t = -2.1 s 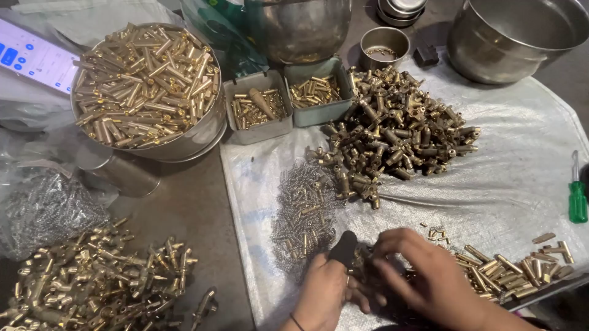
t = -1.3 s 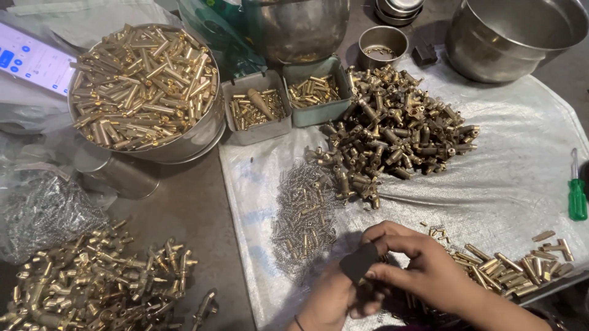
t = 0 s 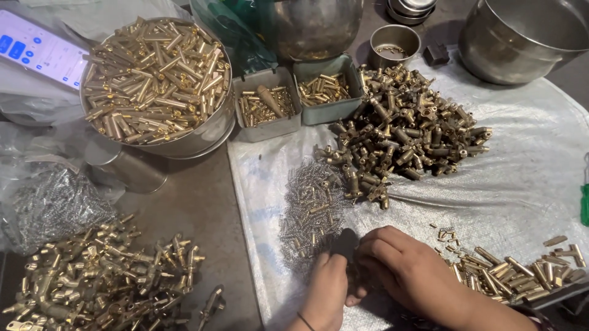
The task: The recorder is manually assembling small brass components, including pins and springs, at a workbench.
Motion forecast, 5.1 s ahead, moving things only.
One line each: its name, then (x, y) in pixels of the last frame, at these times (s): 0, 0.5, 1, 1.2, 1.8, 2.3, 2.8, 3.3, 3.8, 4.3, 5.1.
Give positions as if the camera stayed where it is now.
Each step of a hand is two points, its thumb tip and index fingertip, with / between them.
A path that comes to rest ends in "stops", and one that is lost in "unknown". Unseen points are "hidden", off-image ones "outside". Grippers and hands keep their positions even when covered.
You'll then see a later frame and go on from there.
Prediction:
brass valve body: hidden (375, 190) (328, 233) (329, 236) (363, 264) (364, 264) (376, 268) (378, 277) (359, 264) (353, 263) (361, 283)
left hand: (344, 253)/(356, 255) (361, 254)/(369, 271) (341, 255)/(343, 228) (342, 257)/(345, 237) (370, 280)/(378, 261) (374, 281)/(383, 265) (379, 285)/(385, 265) (377, 259)/(386, 275) (354, 237)/(374, 269) (348, 245)/(366, 259) (364, 247)/(377, 265)
right hand: (370, 274)/(365, 255) (384, 208)/(373, 179) (378, 251)/(367, 230) (376, 251)/(365, 235) (388, 270)/(380, 260) (465, 239)/(470, 223) (400, 254)/(388, 245) (401, 250)/(393, 218) (394, 232)/(393, 219) (388, 261)/(379, 244) (381, 270)/(382, 258)

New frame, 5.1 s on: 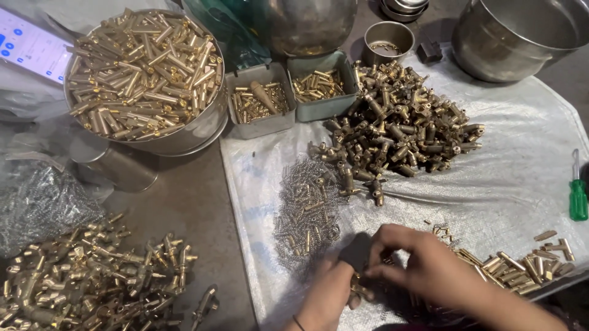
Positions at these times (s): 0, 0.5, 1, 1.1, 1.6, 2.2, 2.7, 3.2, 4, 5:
brass valve body: (377, 193) (365, 233) (350, 239) (348, 242) (355, 262) (351, 248) (369, 267) (369, 274) (358, 264) hidden
left hand: (359, 244)/(372, 262) (352, 236)/(370, 242) (359, 250)/(363, 239) (366, 251)/(367, 249) (374, 274)/(373, 257) (367, 257)/(371, 241) (374, 282)/(381, 262) (379, 275)/(382, 276) (354, 238)/(372, 265) (311, 224)/(328, 216)
right hand: (376, 267)/(378, 255) (389, 224)/(385, 210) (406, 285)/(387, 267) (401, 283)/(389, 263) (391, 259)/(386, 247) (468, 260)/(469, 247) (399, 252)/(390, 245) (393, 266)/(385, 253) (402, 249)/(395, 235) (356, 330)/(340, 320)

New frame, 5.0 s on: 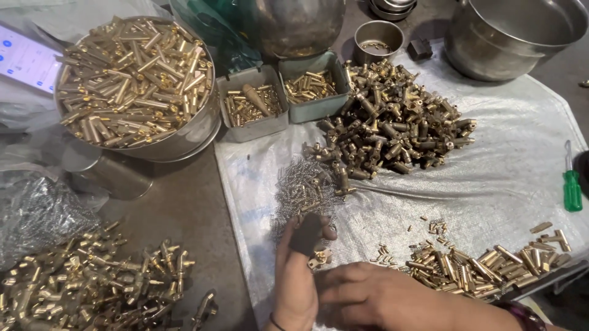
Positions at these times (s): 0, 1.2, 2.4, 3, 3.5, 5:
brass valve body: hidden hidden (355, 245) (365, 277) hidden hidden
left hand: (305, 228)/(322, 219) (344, 240)/(356, 234) (362, 261)/(371, 241) (385, 286)/(386, 265) (352, 258)/(366, 252) (369, 269)/(366, 249)
right hand: outside/(337, 325) (415, 211)/(411, 187) (424, 263)/(417, 243) (388, 279)/(384, 268) (529, 219)/(534, 203) (373, 244)/(363, 230)

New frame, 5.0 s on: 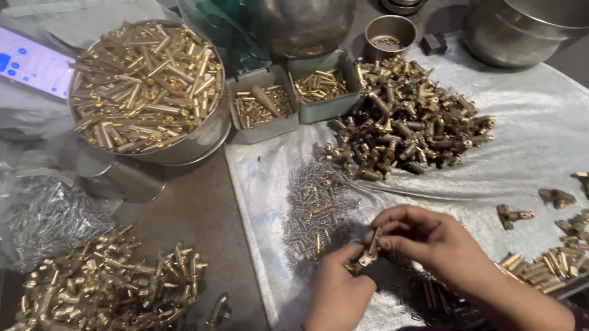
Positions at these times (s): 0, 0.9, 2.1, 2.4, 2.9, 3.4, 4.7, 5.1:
brass valve body: (364, 260) (374, 266) (364, 267) (361, 280) (365, 283) (372, 289) hidden hidden
bunch of brass valve bodies: (555, 210) (555, 210) (555, 210) (555, 210) (555, 210) (555, 210) (532, 213) (531, 213)
left hand: (383, 266)/(379, 247) (390, 282)/(384, 258) (359, 240)/(377, 255) (348, 243)/(360, 259) (363, 246)/(360, 253) (374, 263)/(385, 268) outside/(80, 311) outside
right hand: (386, 241)/(376, 228) (418, 241)/(407, 225) (417, 257)/(407, 239) (396, 280)/(393, 268) (392, 276)/(388, 263) (393, 288)/(394, 275) (559, 179)/(572, 177) (547, 184)/(542, 180)

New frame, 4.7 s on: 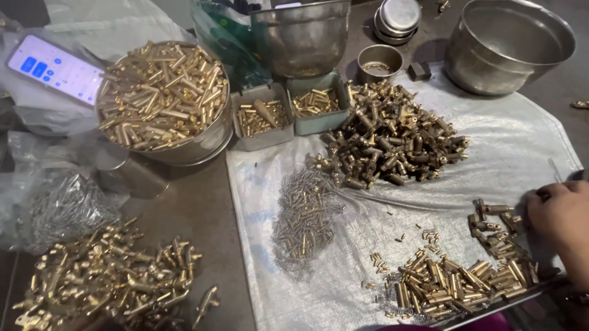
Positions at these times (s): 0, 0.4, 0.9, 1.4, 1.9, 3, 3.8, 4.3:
brass valve body: hidden hidden hidden (366, 266) (374, 266) (367, 270) (377, 296) (344, 275)
bunch of brass valve bodies: (506, 225) (496, 219) (449, 223) (451, 237) stops
left hand: (74, 323)/(80, 298) outside/(116, 326) outside/(163, 328) (365, 291)/(370, 248) (372, 286)/(384, 264) (369, 295)/(382, 271) (386, 290)/(389, 292) (338, 245)/(356, 269)
right hand: (533, 195)/(545, 194) (513, 196)/(510, 192) (468, 206)/(464, 189) (415, 256)/(405, 227) (417, 248)/(417, 229) (402, 281)/(398, 261) (397, 281)/(385, 252) (384, 264)/(370, 249)

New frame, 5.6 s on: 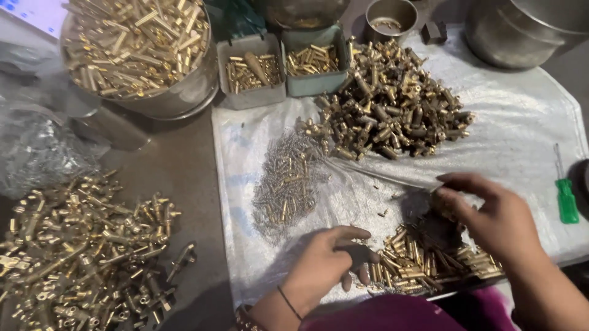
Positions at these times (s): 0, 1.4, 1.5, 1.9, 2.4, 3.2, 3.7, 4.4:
brass valve body: (445, 202) (362, 253) (362, 251) (331, 225) (357, 245) (325, 238) (333, 251) (359, 251)
left hand: (359, 253)/(370, 235) (378, 273)/(377, 248) (373, 268)/(375, 247) (341, 245)/(352, 222) (358, 263)/(363, 240) (327, 211)/(342, 229) (327, 215)/(344, 236) (346, 239)/(358, 251)
right hand: (443, 196)/(447, 180) (377, 255)/(378, 244) (382, 254)/(381, 243) (388, 265)/(385, 247) (386, 237)/(378, 232) (371, 234)/(355, 216) (352, 246)/(347, 234) (444, 214)/(452, 191)

